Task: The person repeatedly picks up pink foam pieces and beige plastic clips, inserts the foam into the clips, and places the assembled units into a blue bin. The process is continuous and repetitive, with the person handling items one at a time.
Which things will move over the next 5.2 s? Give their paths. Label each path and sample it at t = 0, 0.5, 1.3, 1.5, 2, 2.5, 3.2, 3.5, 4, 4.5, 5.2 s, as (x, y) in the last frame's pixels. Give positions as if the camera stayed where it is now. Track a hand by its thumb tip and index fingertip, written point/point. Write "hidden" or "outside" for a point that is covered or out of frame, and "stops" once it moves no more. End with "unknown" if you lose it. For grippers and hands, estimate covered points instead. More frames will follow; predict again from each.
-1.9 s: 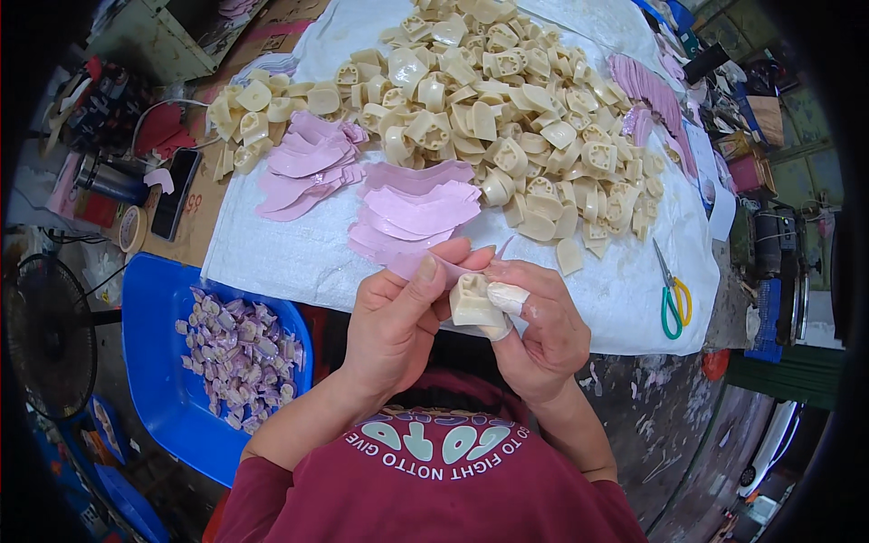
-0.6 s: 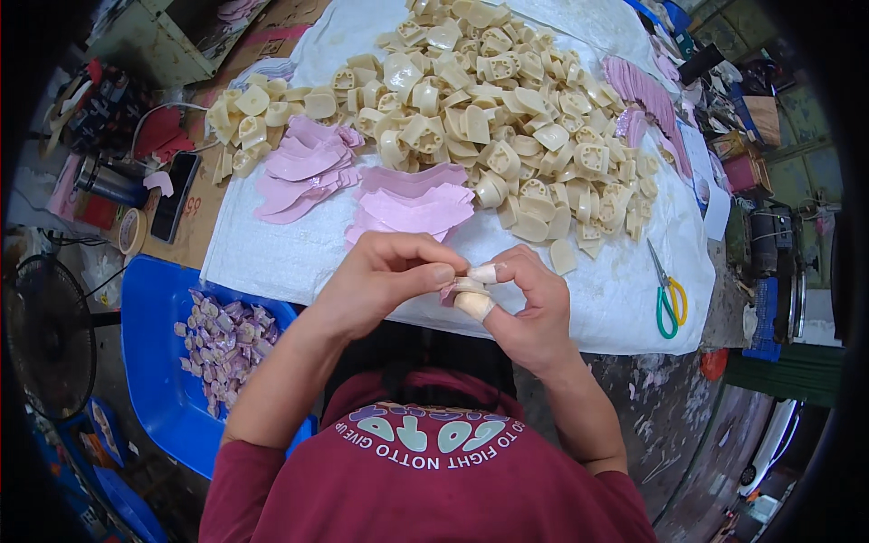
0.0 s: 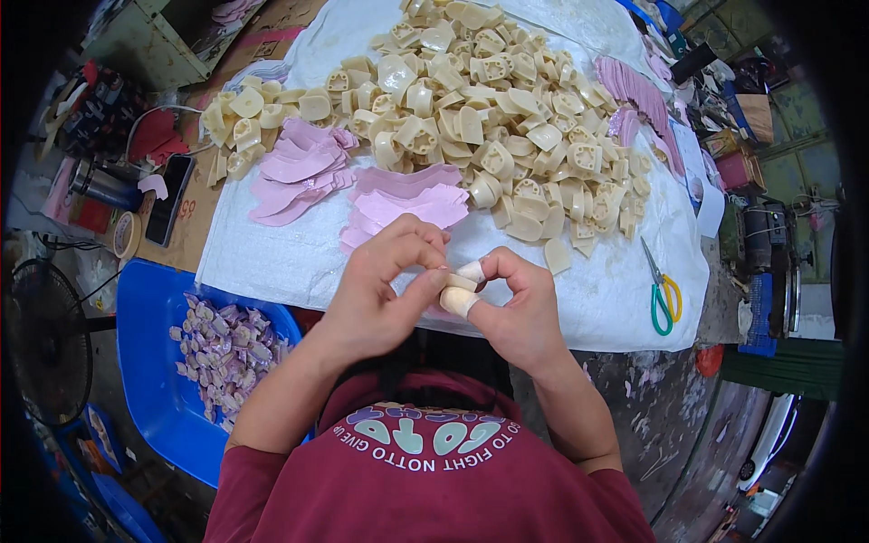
beige plastic clip: (460, 282) (445, 296) (456, 267) (456, 268) (447, 273) (440, 261) (434, 280) (440, 272) (459, 276) (447, 276) (461, 284)
pink foam strip: (443, 296) (470, 271) (469, 274) (469, 278) (440, 271) (427, 277) (431, 287) (436, 275) (446, 273) (444, 285) (461, 291)
left hand: (439, 278)/(444, 271) (431, 315)/(431, 303) (443, 274)/(447, 268) (442, 278)/(449, 269) (447, 276)/(439, 268) (415, 241)/(447, 226) (424, 246)/(419, 201) (428, 241)/(424, 200) (443, 296)/(423, 199) (447, 302)/(469, 204) (454, 304)/(449, 263)
right hand: (453, 297)/(473, 287) (481, 297)/(487, 241) (488, 286)/(475, 260) (488, 283)/(470, 263) (469, 282)/(473, 267) (469, 281)/(479, 263) (439, 267)/(427, 236) (434, 287)/(437, 239) (456, 307)/(448, 238) (489, 259)/(459, 242) (496, 263)/(476, 251)

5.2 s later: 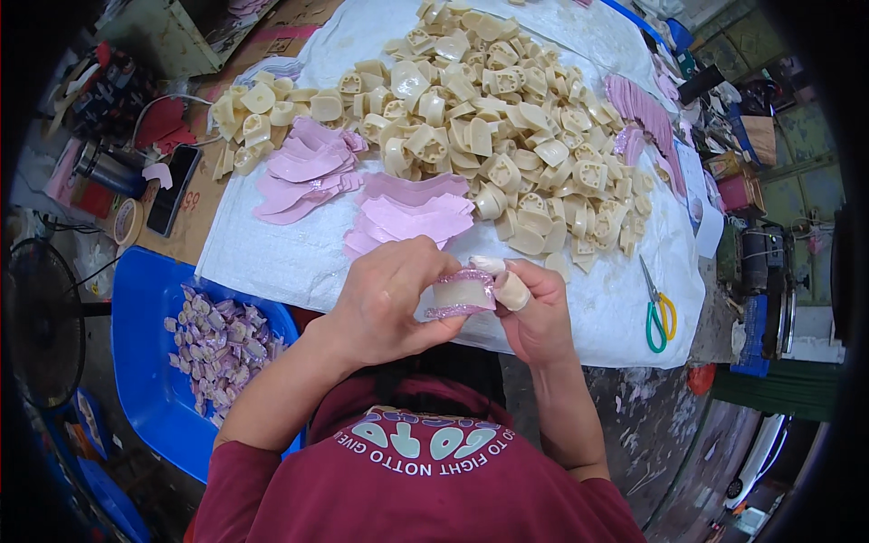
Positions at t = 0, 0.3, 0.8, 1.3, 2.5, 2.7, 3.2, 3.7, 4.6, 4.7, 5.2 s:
beige plastic clip: (460, 293) (454, 270) (451, 267) (260, 286) hidden hidden hidden hidden hidden hidden hidden
pink foam strip: (460, 300) (454, 277) (451, 273) (263, 282) hidden hidden hidden hidden hidden hidden hidden
beige plastic clip: hidden hidden hidden hidden (522, 235) (517, 254) (522, 263) (528, 273) (458, 303) (460, 303) (466, 283)
pink foam strip: (417, 220) (417, 220) (417, 220) (417, 220) (428, 244) (451, 246) (553, 222) (492, 227) (431, 270) (428, 270) (443, 268)
left hand: (452, 313)/(449, 272) (464, 289)/(441, 257) (460, 280)/(442, 251) (277, 294)/(253, 275) (398, 235)/(419, 225) (416, 229)/(443, 216) (544, 217)/(549, 209) (462, 207)/(481, 204) (418, 256)/(455, 243) (423, 258)/(459, 245) (429, 267)/(451, 257)
right hand: (495, 274)/(476, 261) (494, 247)/(466, 234) (475, 258)/(463, 234) (434, 273)/(436, 243) (525, 260)/(530, 230) (518, 273)/(527, 241) (505, 299)/(515, 274) (541, 288)/(546, 273) (472, 314)/(488, 300) (474, 313)/(491, 300) (482, 301)/(497, 291)

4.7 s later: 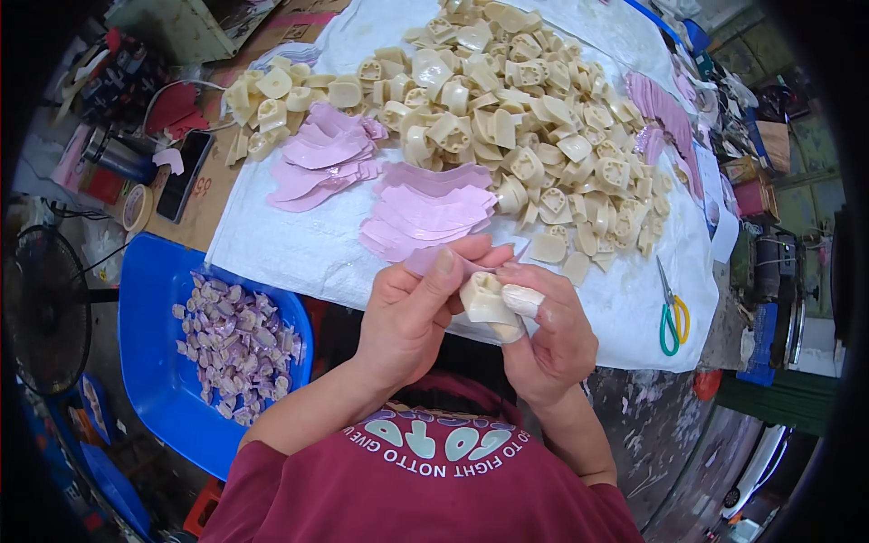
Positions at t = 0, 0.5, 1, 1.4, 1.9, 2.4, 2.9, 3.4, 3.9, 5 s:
beige plastic clip: (485, 299) (491, 278) (487, 278) (472, 286) (477, 270) (458, 272) (493, 302) (484, 262) (487, 276) (465, 267)
pink foam strip: (458, 263) (470, 262) (470, 264) (458, 294) (475, 257) (495, 268) (517, 295) (501, 274) (489, 297) (470, 249)
left hand: (450, 250)/(485, 239) (454, 260)/(476, 250) (466, 278)/(471, 273) (466, 280)/(472, 279) (470, 266)/(477, 260) (448, 289)/(448, 271) (469, 316)/(486, 311) (468, 276)/(478, 267) (487, 287)/(484, 275) (436, 233)/(472, 204)
right hand: (498, 310)/(518, 297) (506, 297)/(523, 287) (504, 296)/(509, 279) (488, 295)/(490, 282) (481, 284)/(489, 273) (484, 305)/(522, 237) (533, 306)/(514, 287) (513, 293)/(504, 266) (507, 292)/(505, 271) (481, 276)/(476, 228)

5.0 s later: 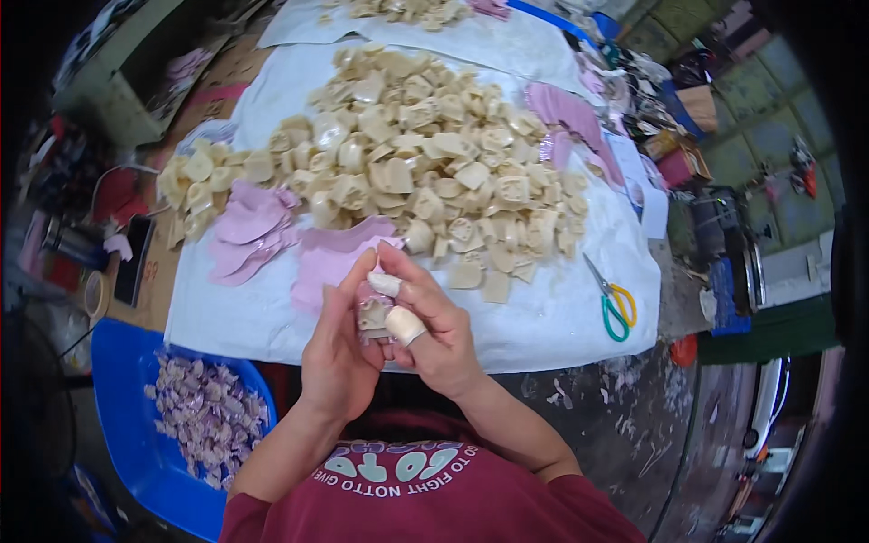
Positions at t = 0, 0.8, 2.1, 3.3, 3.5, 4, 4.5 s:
beige plastic clip: (375, 315) (372, 311) (385, 328) (379, 296) (369, 290) (390, 291) hidden
pink foam strip: (379, 297) (363, 305) (380, 338) (381, 307) (371, 300) (391, 281) hidden
left hand: (340, 292)/(374, 256) (356, 287)/(351, 239) (380, 344)/(380, 302) (404, 303)/(367, 291) (397, 296)/(358, 289) (376, 295)/(363, 244) (363, 287)/(398, 289)
right hand: (391, 320)/(377, 279) (376, 336)/(360, 282) (405, 323)/(394, 307) (401, 279)/(389, 270) (394, 279)/(383, 262) (407, 286)/(388, 301) (389, 304)/(377, 328)

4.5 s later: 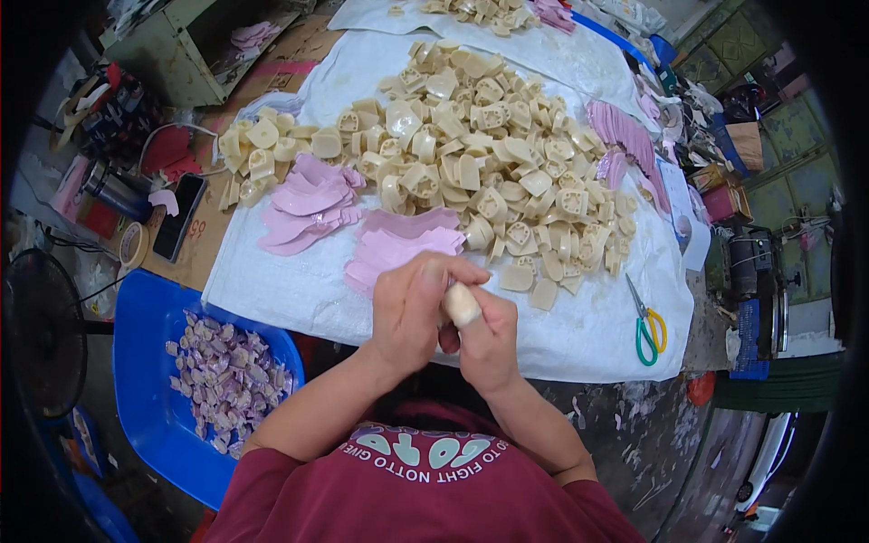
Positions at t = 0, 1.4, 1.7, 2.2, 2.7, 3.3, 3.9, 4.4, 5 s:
pink foam strip: (409, 244) (409, 244) (409, 244) (409, 244) (409, 244) (409, 244) (409, 244) (400, 251) (424, 262)
left hand: (439, 269)/(465, 278) (208, 358)/(197, 353) (229, 361)/(206, 347) (298, 471)/(302, 481) (315, 472)/(321, 480) (318, 482)/(325, 489) (314, 441)/(305, 444) (392, 322)/(390, 304) (418, 317)/(405, 274)
right hand: (453, 291)/(436, 313) (531, 440)/(525, 446) (506, 444)/(500, 450) (503, 436)/(498, 444) (502, 415)/(495, 424) (494, 411)/(489, 408) (478, 414)/(468, 401) (425, 263)/(421, 239) (463, 281)/(468, 258)

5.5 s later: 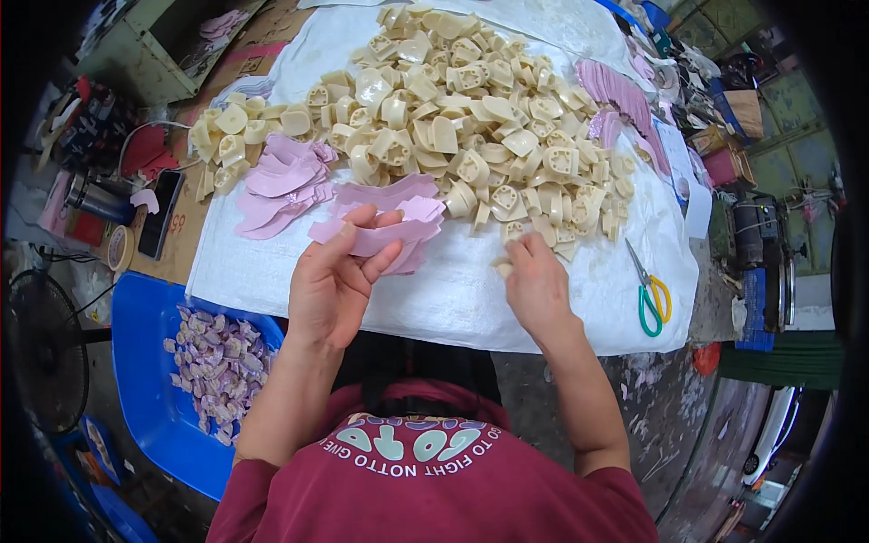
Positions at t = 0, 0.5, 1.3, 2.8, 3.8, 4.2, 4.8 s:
beige plastic clip: (516, 232) (401, 277) (412, 256) (425, 274) (417, 260) (417, 250) (408, 278)
pink foam strip: (376, 235) (384, 249) (401, 248) hidden (443, 271) (439, 255) (421, 270)
left hand: (339, 218)/(370, 207) (354, 239)/(385, 223) (381, 249)/(403, 234) (413, 282)/(414, 271) (402, 283)/(411, 268) (407, 264)/(407, 251) (405, 285)/(404, 280)
right hand: (516, 268)/(510, 248) (424, 285)/(435, 264) (438, 274)/(440, 253) (427, 286)/(443, 269) (442, 287)/(434, 255) (460, 263)/(439, 238) (439, 282)/(440, 271)

